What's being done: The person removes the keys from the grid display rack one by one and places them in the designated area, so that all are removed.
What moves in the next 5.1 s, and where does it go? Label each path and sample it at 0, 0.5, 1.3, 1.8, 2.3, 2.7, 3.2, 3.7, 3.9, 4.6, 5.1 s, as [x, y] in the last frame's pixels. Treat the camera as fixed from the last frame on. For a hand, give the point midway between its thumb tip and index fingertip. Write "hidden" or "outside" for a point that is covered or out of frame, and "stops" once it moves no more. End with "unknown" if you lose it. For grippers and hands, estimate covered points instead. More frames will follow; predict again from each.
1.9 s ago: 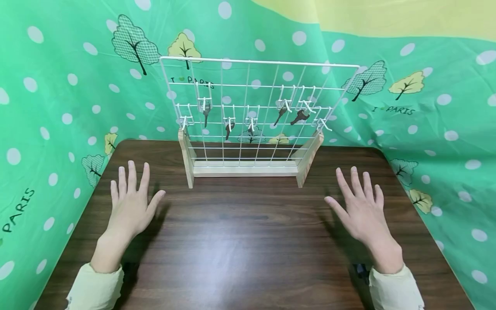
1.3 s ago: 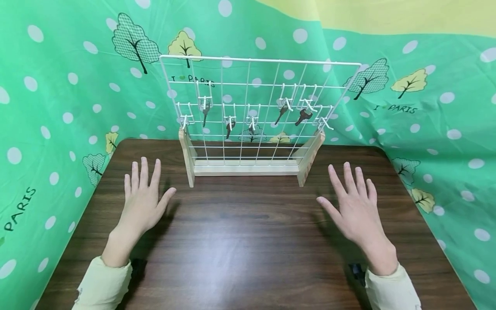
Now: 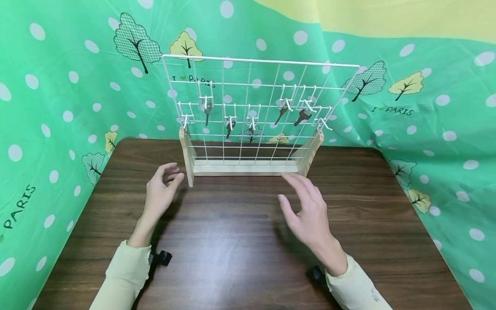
silver key with ring: [187, 126] [187, 126] [187, 126] [187, 126] [187, 126] [187, 126] [187, 126] [187, 127] [186, 128] [184, 133] [186, 142]
right hand: [289, 184] [269, 184] [240, 171] [220, 157] [205, 144] [196, 135] [191, 128] [190, 129] [190, 130] [190, 131] [192, 139]

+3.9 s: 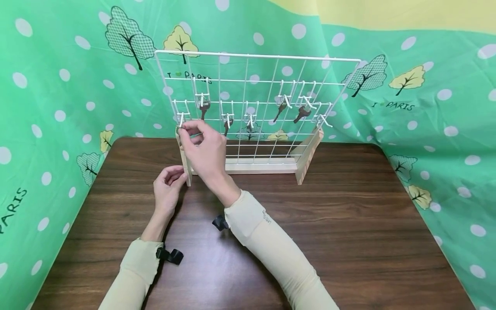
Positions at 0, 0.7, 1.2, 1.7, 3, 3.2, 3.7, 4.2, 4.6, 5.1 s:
silver key with ring: [182, 127] [180, 131] [182, 140] [190, 164] [201, 190] [201, 194] [201, 198] stops
right hand: [187, 128] [186, 130] [189, 137] [198, 154] [208, 183] [208, 186] [208, 192] stops

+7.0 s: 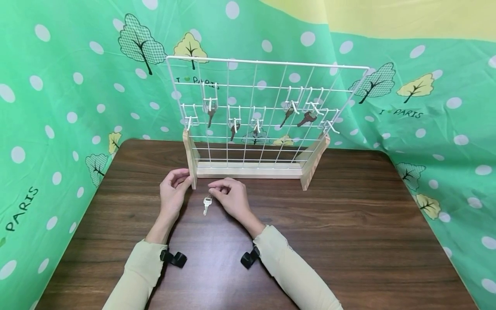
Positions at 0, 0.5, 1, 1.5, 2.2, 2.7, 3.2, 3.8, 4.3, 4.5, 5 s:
silver key with ring: [212, 113] [212, 113] [212, 113] [212, 113] [212, 113] [211, 114] [211, 117] [208, 122] [207, 127] [207, 127] [208, 131]
right hand: [216, 189] [216, 180] [217, 169] [218, 152] [215, 132] [216, 125] [216, 126] [213, 129] [208, 127] [209, 126] [213, 125]

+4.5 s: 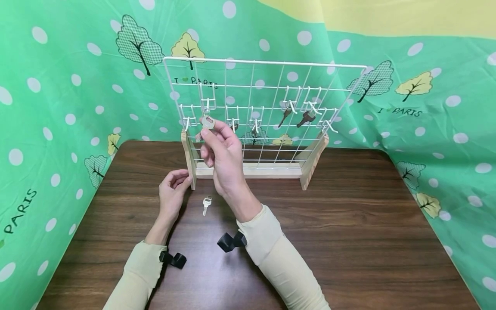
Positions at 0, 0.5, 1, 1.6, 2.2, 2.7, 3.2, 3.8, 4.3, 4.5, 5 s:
silver key with ring: [205, 127] [206, 130] [210, 145] [220, 168] [223, 177] [223, 181] [223, 185] [223, 190] [221, 196] [220, 198] [218, 202]
right hand: [207, 125] [211, 123] [215, 138] [225, 164] [230, 171] [231, 173] [231, 179] [231, 185] [229, 191] [228, 193] [225, 197]

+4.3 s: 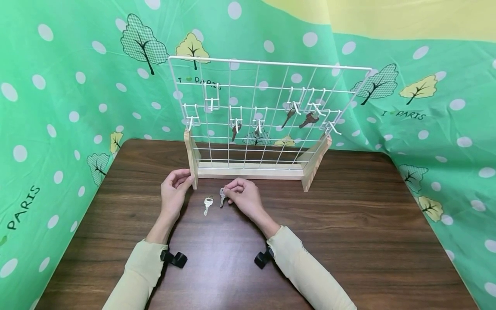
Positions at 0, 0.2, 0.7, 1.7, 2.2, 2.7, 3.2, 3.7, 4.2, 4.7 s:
right hand: [230, 191] [229, 193] [227, 197] [228, 198] [228, 200] [228, 201] [228, 201] [227, 199] [228, 193] [231, 184]

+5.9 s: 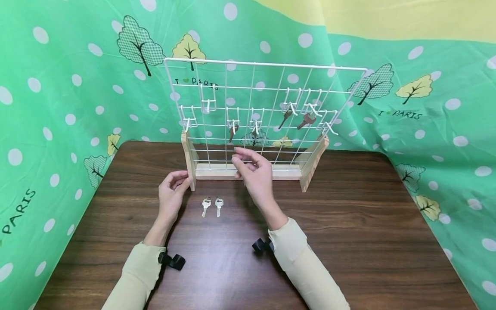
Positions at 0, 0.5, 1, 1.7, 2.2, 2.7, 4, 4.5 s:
dark metal key with ring: [233, 132] [233, 132] [232, 133] [232, 140] [231, 143] [231, 144] [229, 158] [232, 168]
right hand: [240, 154] [240, 144] [238, 137] [236, 140] [236, 140] [237, 141] [237, 154] [239, 165]

